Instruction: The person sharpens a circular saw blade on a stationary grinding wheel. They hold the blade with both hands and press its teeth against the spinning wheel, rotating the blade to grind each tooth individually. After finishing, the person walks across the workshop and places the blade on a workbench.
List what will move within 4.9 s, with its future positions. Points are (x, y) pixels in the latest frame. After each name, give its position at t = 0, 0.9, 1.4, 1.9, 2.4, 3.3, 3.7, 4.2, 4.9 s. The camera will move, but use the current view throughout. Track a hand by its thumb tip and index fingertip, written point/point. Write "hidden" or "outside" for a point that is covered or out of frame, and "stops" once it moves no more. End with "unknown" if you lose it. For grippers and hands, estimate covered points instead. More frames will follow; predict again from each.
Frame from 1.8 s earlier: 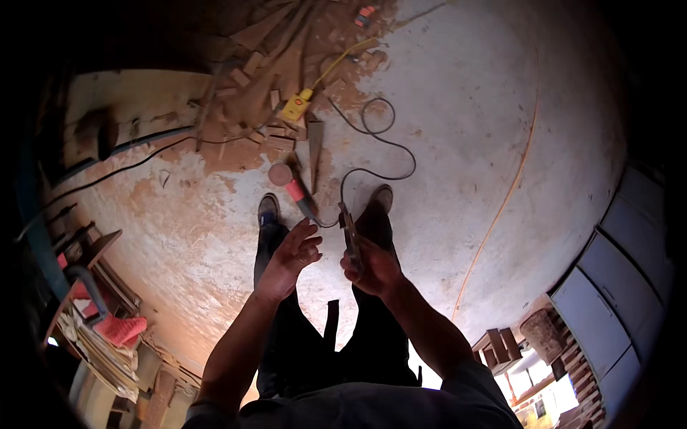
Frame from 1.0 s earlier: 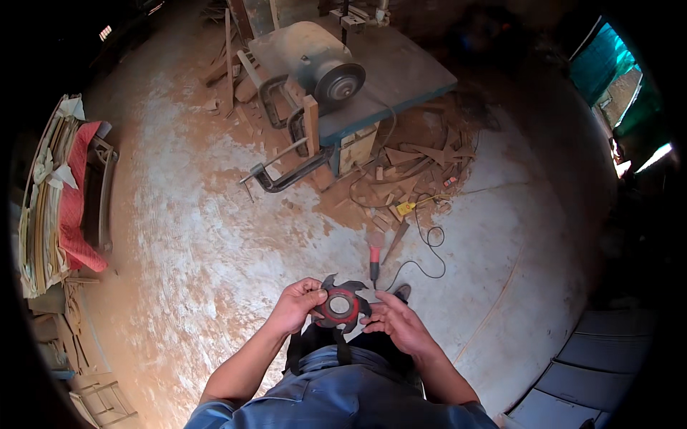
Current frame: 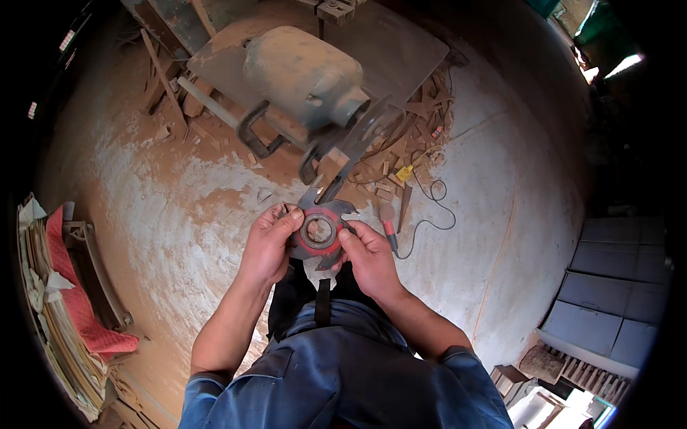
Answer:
red and grey circular saw blade: (319, 231) (324, 191) (330, 189) (335, 189) (336, 190) (339, 186) (338, 187) (336, 190) (332, 185)
left hand: (299, 212)/(300, 212) (308, 171)/(306, 175) (314, 169)/(315, 172) (319, 166)/(319, 171) (319, 168)/(320, 173) (321, 167)/(321, 171) (318, 168)/(327, 170) (318, 167)/(320, 170) (316, 164)/(325, 167)
right hand: (342, 231)/(331, 229) (350, 190)/(338, 190) (355, 188)/(343, 186) (358, 188)/(349, 183) (362, 188)/(353, 183) (365, 183)/(353, 182) (363, 185)/(351, 182) (363, 185)/(350, 184) (358, 184)/(345, 184)

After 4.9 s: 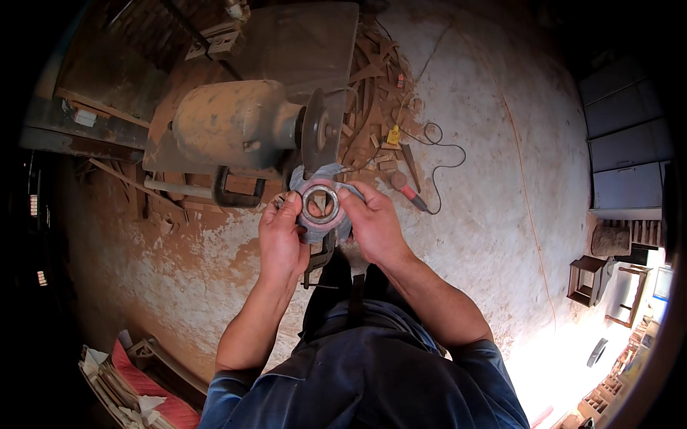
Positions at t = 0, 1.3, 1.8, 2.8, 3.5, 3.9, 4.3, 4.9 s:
red and grey circular saw blade: (320, 204) (312, 219) (313, 211) (317, 204) (315, 211) (313, 203) (314, 208) (310, 234)
left hand: (294, 194)/(304, 191) (285, 205)/(298, 202) (286, 200)/(297, 195) (291, 194)/(297, 190) (291, 198)/(299, 199) (287, 193)/(296, 189) (287, 197)/(298, 192) (284, 218)/(298, 217)
right hand: (342, 190)/(332, 195) (332, 207)/(326, 205) (334, 197)/(326, 197) (338, 192)/(330, 194) (336, 196)/(328, 198) (336, 192)/(327, 194) (335, 193)/(327, 195) (334, 236)/(323, 228)

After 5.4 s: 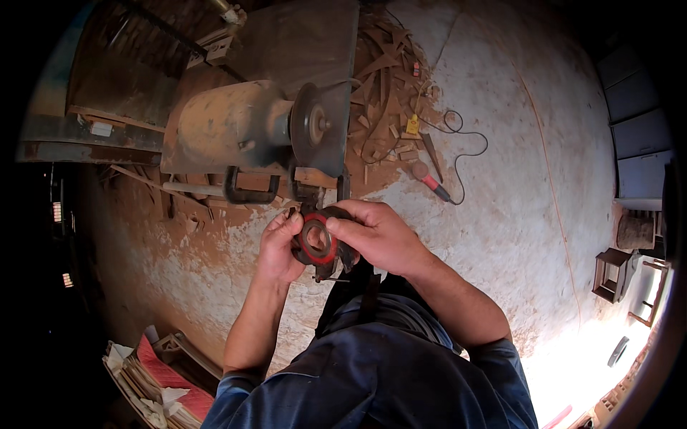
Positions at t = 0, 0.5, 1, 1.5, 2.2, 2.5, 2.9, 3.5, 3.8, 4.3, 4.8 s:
red and grey circular saw blade: (318, 238) (313, 238) (315, 213) (318, 207) (323, 199) (322, 199) (320, 200) (320, 201) (320, 204) (318, 199) (319, 198)
left hand: (294, 212)/(307, 214) (295, 211)/(301, 212) (292, 207)/(298, 205) (293, 199)/(295, 201) (296, 192)/(300, 196) (296, 194)/(300, 196) (295, 194)/(298, 196) (295, 194)/(299, 197) (295, 196)/(299, 199) (294, 194)/(299, 196) (294, 190)/(299, 197)
right hand: (331, 222)/(324, 226) (327, 219)/(322, 225) (332, 201)/(327, 200) (337, 192)/(329, 190) (341, 183)/(336, 186) (341, 184)/(336, 186) (340, 182)/(333, 186) (338, 185)/(335, 188) (338, 187)/(334, 186) (338, 183)/(333, 185) (336, 181)/(334, 183)

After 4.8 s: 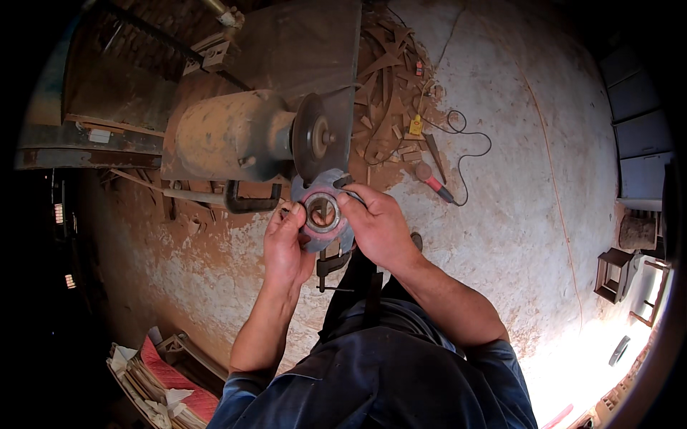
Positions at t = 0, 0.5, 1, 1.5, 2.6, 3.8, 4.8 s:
red and grey circular saw blade: (322, 212) (321, 215) (321, 218) (320, 235) (314, 226) (322, 219) (314, 252)
left hand: (297, 204)/(302, 211) (295, 210)/(301, 210) (296, 212)/(299, 212) (295, 223)/(302, 222) (289, 214)/(301, 209) (295, 212)/(299, 213) (287, 233)/(307, 225)
right hand: (340, 196)/(337, 197) (339, 199)/(336, 198) (341, 204)/(336, 198) (339, 221)/(334, 220) (331, 212)/(325, 209) (339, 198)/(333, 199) (335, 242)/(330, 252)

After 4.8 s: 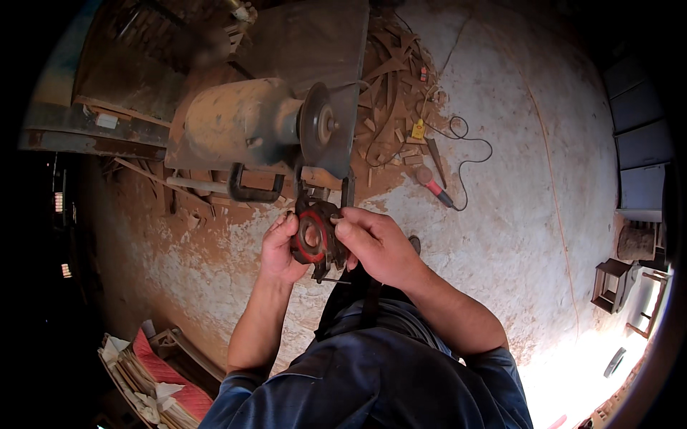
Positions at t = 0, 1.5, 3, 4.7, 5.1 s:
red and grey circular saw blade: (315, 236) (316, 210) (320, 212) (319, 230) (326, 240)
left hand: (289, 218)/(309, 211) (295, 203)/(309, 205) (299, 209)/(306, 203) (297, 220)/(317, 212) (302, 228)/(319, 218)
right hand: (336, 223)/(330, 236) (332, 207)/(329, 200) (339, 202)/(333, 200) (346, 218)/(333, 218) (347, 219)/(338, 230)

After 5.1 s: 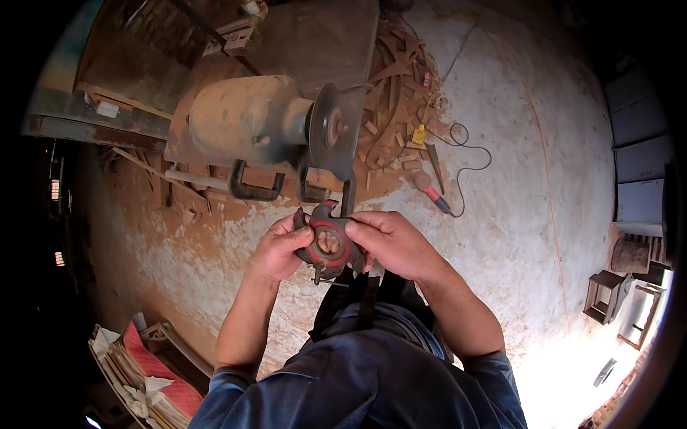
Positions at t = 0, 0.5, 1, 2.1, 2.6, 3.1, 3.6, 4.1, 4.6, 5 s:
red and grey circular saw blade: (328, 242) (326, 216) (325, 209) (332, 200) (330, 205) (329, 201) (329, 204) (329, 200) (326, 207) (322, 214)
left hand: (305, 229)/(322, 220) (301, 216)/(312, 210) (301, 206)/(311, 200) (309, 200)/(317, 192) (308, 202)/(317, 196) (307, 200)/(315, 197) (306, 203)/(317, 200) (307, 200)/(317, 196) (304, 206)/(315, 203) (299, 212)/(311, 210)
right hand: (351, 222)/(341, 233) (350, 208)/(338, 214) (344, 196)/(334, 202) (352, 186)/(342, 193) (349, 191)/(339, 194) (349, 188)/(340, 192) (348, 190)/(340, 198) (350, 185)/(340, 193) (347, 195)/(339, 201) (342, 202)/(335, 209)

